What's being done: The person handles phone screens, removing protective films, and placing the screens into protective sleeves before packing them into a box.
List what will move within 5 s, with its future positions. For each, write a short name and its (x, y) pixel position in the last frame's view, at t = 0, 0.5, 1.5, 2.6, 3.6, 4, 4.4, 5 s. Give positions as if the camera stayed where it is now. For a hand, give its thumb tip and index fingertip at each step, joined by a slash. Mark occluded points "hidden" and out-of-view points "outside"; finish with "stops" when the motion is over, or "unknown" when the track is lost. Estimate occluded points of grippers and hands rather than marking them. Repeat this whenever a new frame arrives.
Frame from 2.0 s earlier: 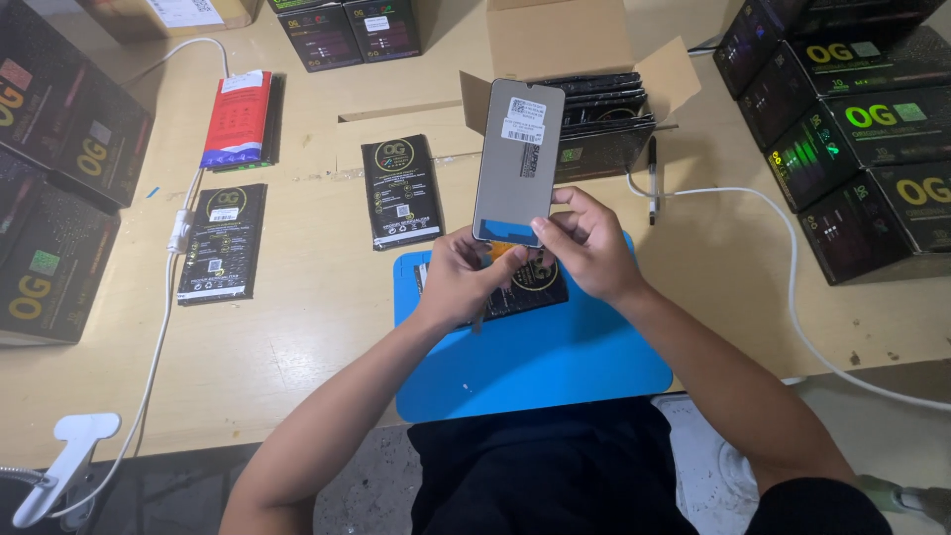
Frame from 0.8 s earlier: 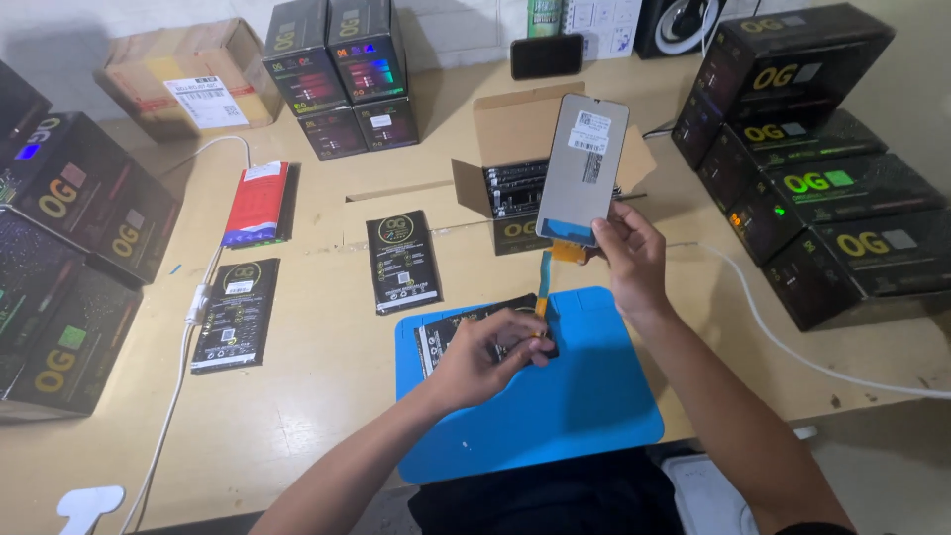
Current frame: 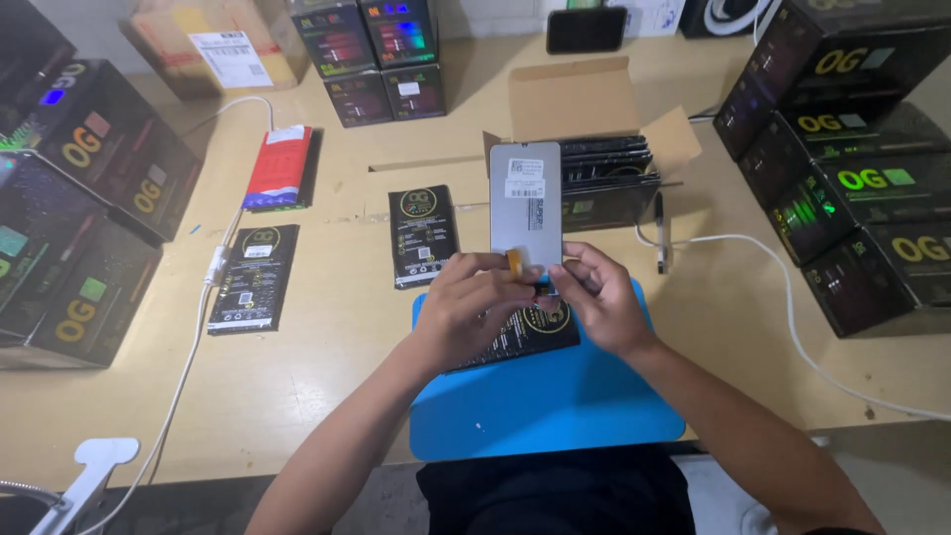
phone screen with orange flex cable: (526, 211) (508, 237) (515, 258) (511, 257) (503, 289) (529, 336) (513, 280) (548, 271)
left hand: (529, 299)/(537, 295) (522, 298)/(528, 297) (528, 294)/(515, 280) (492, 286)/(488, 232) (504, 299)/(512, 255) (507, 298)/(531, 279) (499, 302)/(519, 258) (507, 272)/(548, 291)
right hand: (549, 268)/(538, 248) (546, 275)/(524, 268) (518, 345)/(516, 255) (535, 302)/(562, 211) (511, 363)/(500, 266) (507, 340)/(494, 336) (503, 359)/(553, 224) (560, 257)/(564, 220)

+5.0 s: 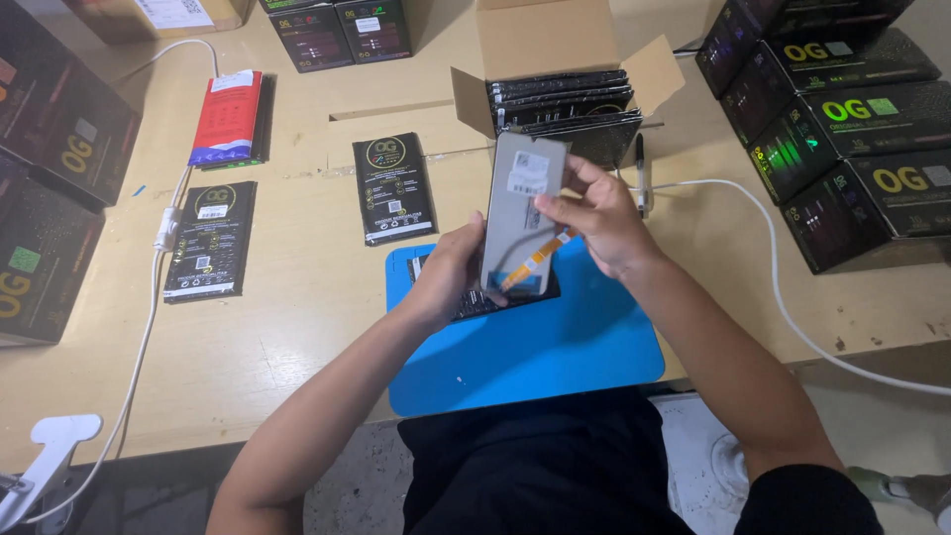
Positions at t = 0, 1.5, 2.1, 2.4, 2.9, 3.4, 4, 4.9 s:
phone screen with orange flex cable: (523, 215) (517, 157) (509, 168) (502, 178) (459, 176) (505, 168) (470, 133) (464, 156)
left hand: (479, 218)/(524, 237) (487, 265)/(532, 239) (505, 236)/(467, 226) (496, 235)/(502, 231) (385, 188)/(396, 193) (474, 210)/(465, 155) (455, 199)/(448, 182) (431, 224)/(428, 163)
right hand: (535, 200)/(539, 161) (535, 203)/(527, 200) (520, 218)/(509, 211) (527, 222)/(510, 213) (535, 210)/(539, 181) (583, 158)/(591, 146) (525, 269)/(519, 265) (566, 205)/(570, 203)

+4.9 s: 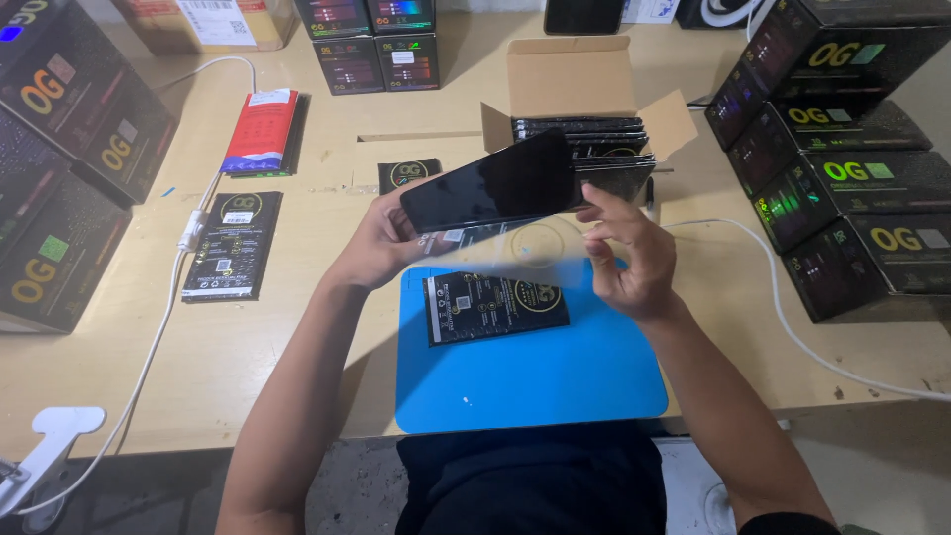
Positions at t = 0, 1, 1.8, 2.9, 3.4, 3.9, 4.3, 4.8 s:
phone screen with orange flex cable: (490, 186) (502, 251) (507, 223) (528, 207) (524, 199) (557, 218) (599, 185) (605, 181)
black OG protective sleeve: (495, 303) (495, 303) (495, 303) (495, 303) (495, 303) (495, 303) (504, 297) (486, 257)
left hand: (453, 247)/(456, 190) (453, 233)/(468, 246) (457, 212)/(475, 214) (473, 214)/(503, 198) (465, 213)/(496, 195) (492, 233)/(525, 220) (532, 349)/(522, 264) (517, 296)/(501, 196)
right hand: (586, 239)/(589, 238) (586, 206)/(566, 208) (586, 210)/(584, 215) (500, 273)/(488, 240) (590, 194)/(576, 162) (592, 197)/(593, 174) (647, 172)/(670, 145) (653, 172)/(675, 146)

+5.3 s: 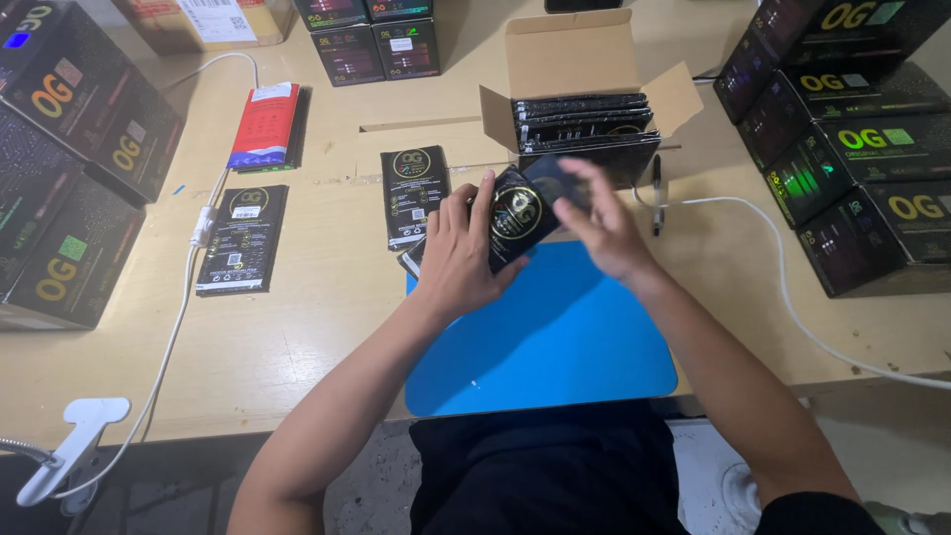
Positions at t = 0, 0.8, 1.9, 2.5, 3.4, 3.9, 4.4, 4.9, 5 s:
black OG protective sleeve: (483, 230) (484, 131) hidden hidden hidden hidden hidden hidden hidden
black OG protective sleeve: (415, 195) (415, 195) (415, 195) (405, 176) (485, 219) (479, 229) (498, 238) (472, 268) (487, 259)
phone screen with orange flex cable: hidden hidden hidden hidden hidden hidden (612, 175) (579, 236) (569, 240)
left hand: (523, 264)/(488, 170) (449, 161)/(449, 152) (506, 170)/(486, 144) (378, 191)/(370, 175) (531, 262)/(499, 164) (504, 268)/(535, 193) (531, 282)/(535, 193) (535, 252)/(561, 231) (533, 262)/(546, 259)
right hand: (558, 205)/(565, 161) (571, 197)/(581, 166) (587, 186)/(575, 183) (579, 195)/(560, 199) (573, 207)/(543, 203) (541, 242)/(532, 236) (686, 141)/(662, 154) (621, 165)/(602, 196) (609, 172)/(594, 202)

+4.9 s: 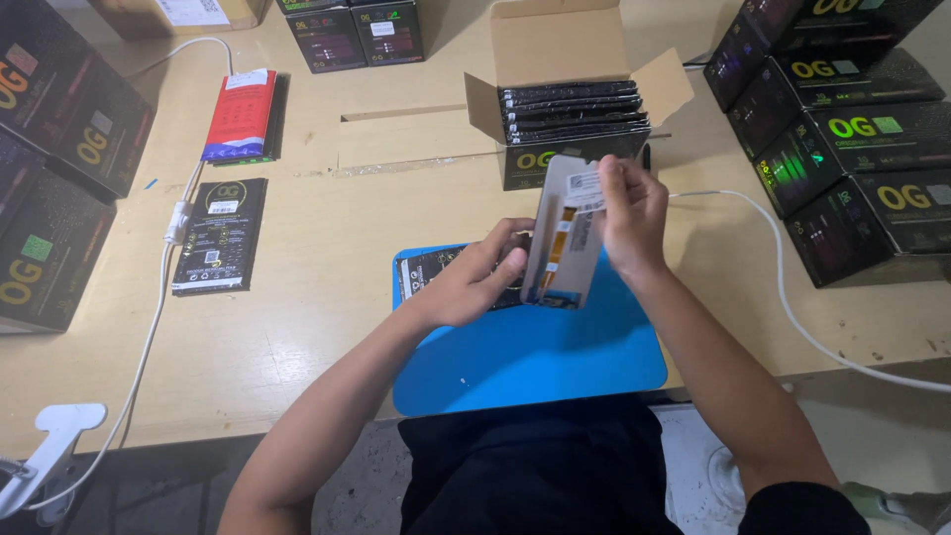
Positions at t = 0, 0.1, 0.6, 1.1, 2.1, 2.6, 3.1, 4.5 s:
black OG protective sleeve: (453, 278) (473, 281) stops
phone screen with orange flex cable: (568, 232) (557, 236) (497, 164) (536, 136) (541, 127) (607, 100) (591, 106) (494, 213)
left hand: (522, 250)/(549, 227) (520, 259)/(534, 255) (487, 229)/(486, 196) (519, 237)/(529, 238) (515, 231)/(528, 232) (525, 255)/(526, 207) (544, 278)/(549, 254) (523, 257)/(514, 256)
right hand: (609, 159)/(591, 190) (597, 166)/(582, 197) (530, 231)/(527, 221) (539, 217)/(537, 214) (542, 202)/(540, 197) (599, 162)/(594, 154) (585, 169)/(579, 161) (534, 234)/(508, 241)

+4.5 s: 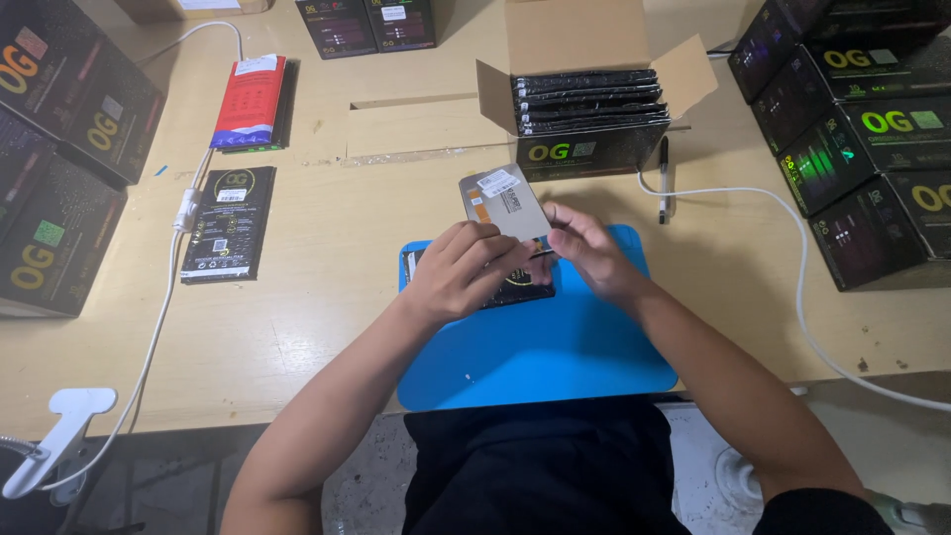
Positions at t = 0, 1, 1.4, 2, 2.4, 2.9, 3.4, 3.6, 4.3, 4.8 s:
phone screen with orange flex cable: (505, 208) (516, 161) (531, 183) (464, 128) (482, 158) (473, 172) (501, 211) (509, 233) (491, 233) (503, 223)
left hand: (534, 254)/(525, 253) (459, 176)/(460, 167) (515, 228)/(509, 187) (449, 198)/(441, 166) (461, 222)/(459, 182) (452, 229)/(450, 188) (466, 219)/(478, 210) (453, 228)/(468, 228) (446, 195)/(464, 216) (461, 213)/(473, 229)
right hand: (546, 230)/(519, 236) (603, 156)/(596, 164) (594, 162)/(603, 167) (565, 214)/(570, 216) (583, 194)/(586, 197) (558, 215)/(568, 212) (578, 182)/(585, 198) (581, 175)/(577, 187) (564, 206)/(567, 217) (585, 180)/(585, 194)

